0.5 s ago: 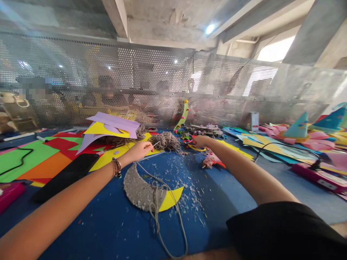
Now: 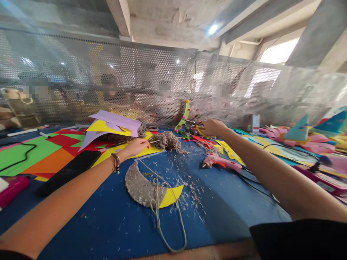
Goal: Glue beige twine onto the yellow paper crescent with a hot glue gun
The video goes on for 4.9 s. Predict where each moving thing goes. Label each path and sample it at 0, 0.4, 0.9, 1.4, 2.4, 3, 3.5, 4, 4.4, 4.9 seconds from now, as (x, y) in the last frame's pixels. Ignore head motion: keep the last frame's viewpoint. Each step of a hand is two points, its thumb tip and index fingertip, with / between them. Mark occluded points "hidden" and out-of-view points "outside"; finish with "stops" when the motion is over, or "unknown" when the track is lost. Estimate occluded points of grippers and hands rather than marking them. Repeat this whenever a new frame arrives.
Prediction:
yellow paper crescent partly covered in twine: (147, 194) (147, 194) (147, 194) (147, 194) (147, 194) (147, 194) (147, 194) (148, 191) (147, 189) (142, 171)
tangled bundle of beige twine: (168, 141) (168, 141) (168, 141) (168, 141) hidden (158, 126) (161, 127) (163, 129) stops
length of beige twine: (152, 172) (151, 172) (151, 172) (149, 171) (144, 166) (144, 164) (163, 166) (164, 167) (165, 167) (163, 174)
red and yellow scissors: (200, 129) (179, 143) (165, 145) (165, 145) (170, 161) stops
right hand: (196, 129)/(200, 127) (173, 148)/(179, 134) (162, 151)/(166, 136) (162, 149)/(169, 140) unknown

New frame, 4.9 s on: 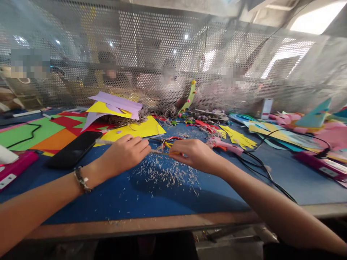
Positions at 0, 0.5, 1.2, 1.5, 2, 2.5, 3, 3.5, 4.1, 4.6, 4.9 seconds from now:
yellow paper crescent partly covered in twine: (142, 150) (142, 163) (141, 175) (141, 175) (141, 175) (141, 175) (141, 167) (139, 169) stops
length of beige twine: (163, 153) (160, 160) (163, 167) (161, 170) (161, 168) (158, 162) (155, 158) (158, 155) stops
pink hot glue gun: (219, 144) (219, 144) (219, 144) (219, 144) (219, 144) (219, 144) (219, 144) (219, 144) (207, 125) (176, 147) (171, 155)
left hand: (143, 152)/(147, 154) (146, 176)/(154, 156) (142, 185)/(156, 172) (139, 202)/(157, 186) (137, 205)/(156, 190) (146, 191)/(159, 178) (148, 175)/(155, 173) (147, 175)/(154, 170) (145, 179)/(151, 172) (144, 177)/(153, 177) (144, 177)/(153, 180)
right hand: (170, 156)/(171, 159) (164, 171)/(159, 168) (162, 167)/(163, 170) (161, 167)/(162, 169) (161, 163)/(162, 166) (159, 160)/(160, 162) (155, 157)/(155, 159) (215, 140)/(217, 140) (208, 137)/(210, 128) (183, 158)/(178, 142) (180, 163)/(174, 148)

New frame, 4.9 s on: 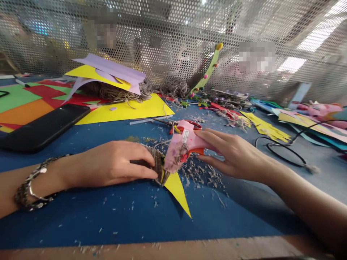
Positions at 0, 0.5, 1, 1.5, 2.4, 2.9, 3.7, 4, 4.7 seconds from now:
pink hot glue gun: (183, 144) (184, 141) (186, 138) (188, 132) (224, 108) (219, 106) (212, 101) (201, 107) (199, 112)
translucent glue stick: (149, 120) (149, 120) (149, 120) (149, 120) (155, 120) (147, 122) (131, 71) (135, 68) (134, 90)
left hand: (144, 176)/(158, 179) (143, 176)/(158, 180) (142, 173)/(157, 181) (142, 174)/(157, 181) (149, 121)/(136, 130) (142, 124)/(143, 119) (124, 96)/(126, 96) (133, 96)/(132, 91) (141, 92)/(142, 91)
right hand: (199, 156)/(191, 134) (201, 150)/(192, 133) (203, 144)/(196, 131) (202, 142)/(198, 130) (219, 121)/(230, 113) (224, 117)/(223, 119) (222, 110)/(224, 110) (210, 114)/(213, 113) (209, 120)/(214, 120)

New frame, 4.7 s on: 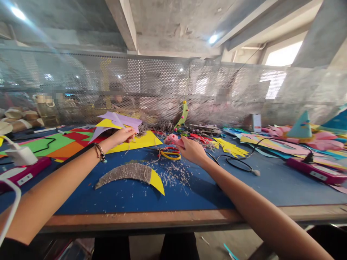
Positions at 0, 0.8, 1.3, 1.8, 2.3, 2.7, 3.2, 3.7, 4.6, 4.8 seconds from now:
pink hot glue gun: (173, 141) (171, 144) (167, 144) (169, 142) (171, 146) (172, 144) (167, 146) stops
translucent glue stick: (134, 131) (147, 136) (145, 132) (155, 131) (172, 131) (166, 130) (179, 125) (169, 123) (174, 122) (176, 123)
left hand: (138, 132)/(139, 132) (166, 131)/(165, 140) (170, 135)/(171, 136) (171, 131)/(172, 132) (171, 138)/(177, 136) (175, 137)/(178, 131) (182, 135)/(191, 129) (177, 121)/(175, 126) (181, 121)/(177, 127) (182, 123)/(182, 128)
right hand: (177, 145)/(182, 145) (174, 147)/(177, 146) (174, 148)/(177, 148) (173, 146)/(177, 146) (172, 148)/(176, 147) (170, 147)/(174, 147) (171, 149)/(175, 148) stops

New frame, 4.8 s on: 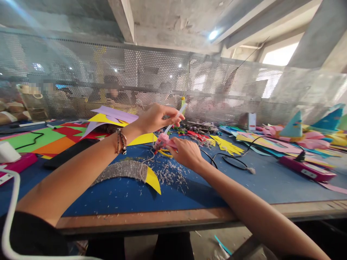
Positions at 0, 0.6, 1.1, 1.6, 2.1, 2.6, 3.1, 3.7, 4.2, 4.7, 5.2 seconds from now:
pink hot glue gun: (164, 142) (175, 136) (176, 137) (168, 151) (166, 156) (166, 156) (166, 153) (166, 151) (167, 149) stops
translucent glue stick: (175, 118) (192, 114) (194, 116) (177, 126) (172, 130) (172, 131) (172, 130) (173, 129) (176, 128) (177, 128) (179, 128)
left hand: (181, 119)/(181, 124) (146, 146)/(141, 147) (135, 175)/(141, 173) stops
right hand: (169, 145)/(173, 146) (174, 142)/(181, 142) (173, 149)/(184, 145) (173, 160)/(178, 156) (172, 164)/(176, 161) (173, 163)/(177, 160) (172, 160)/(177, 159) (173, 159)/(177, 157) (174, 157)/(178, 155) stops

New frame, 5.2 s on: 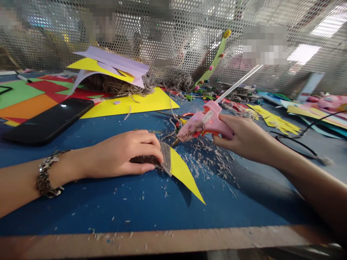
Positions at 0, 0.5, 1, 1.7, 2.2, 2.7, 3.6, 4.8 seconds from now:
yellow paper crescent partly covered in twine: (150, 157) (150, 157) (150, 157) (141, 161) (144, 162) stops
length of beige twine: (172, 134) (172, 134) (172, 134) (161, 143) (170, 137) (174, 147) (170, 147) (169, 147)
pink hot glue gun: (205, 123) (238, 102) (241, 117) (241, 121) stops
translucent glue stick: (239, 83) (270, 86) hidden hidden hidden hidden hidden hidden
left hand: (155, 165)/(162, 164) (155, 167)/(163, 154) (153, 167)/(160, 154) (144, 173)/(155, 161) (146, 172)/(155, 161) (139, 199)/(168, 189) (136, 203)/(166, 192) (144, 188)/(161, 190)
right hand: (214, 136)/(226, 133) (233, 115)/(244, 114) (236, 119)/(250, 124) (166, 149)/(160, 148) (173, 135)/(171, 137) (175, 148)/(175, 147) (173, 146)/(177, 147) (174, 143)/(176, 144)

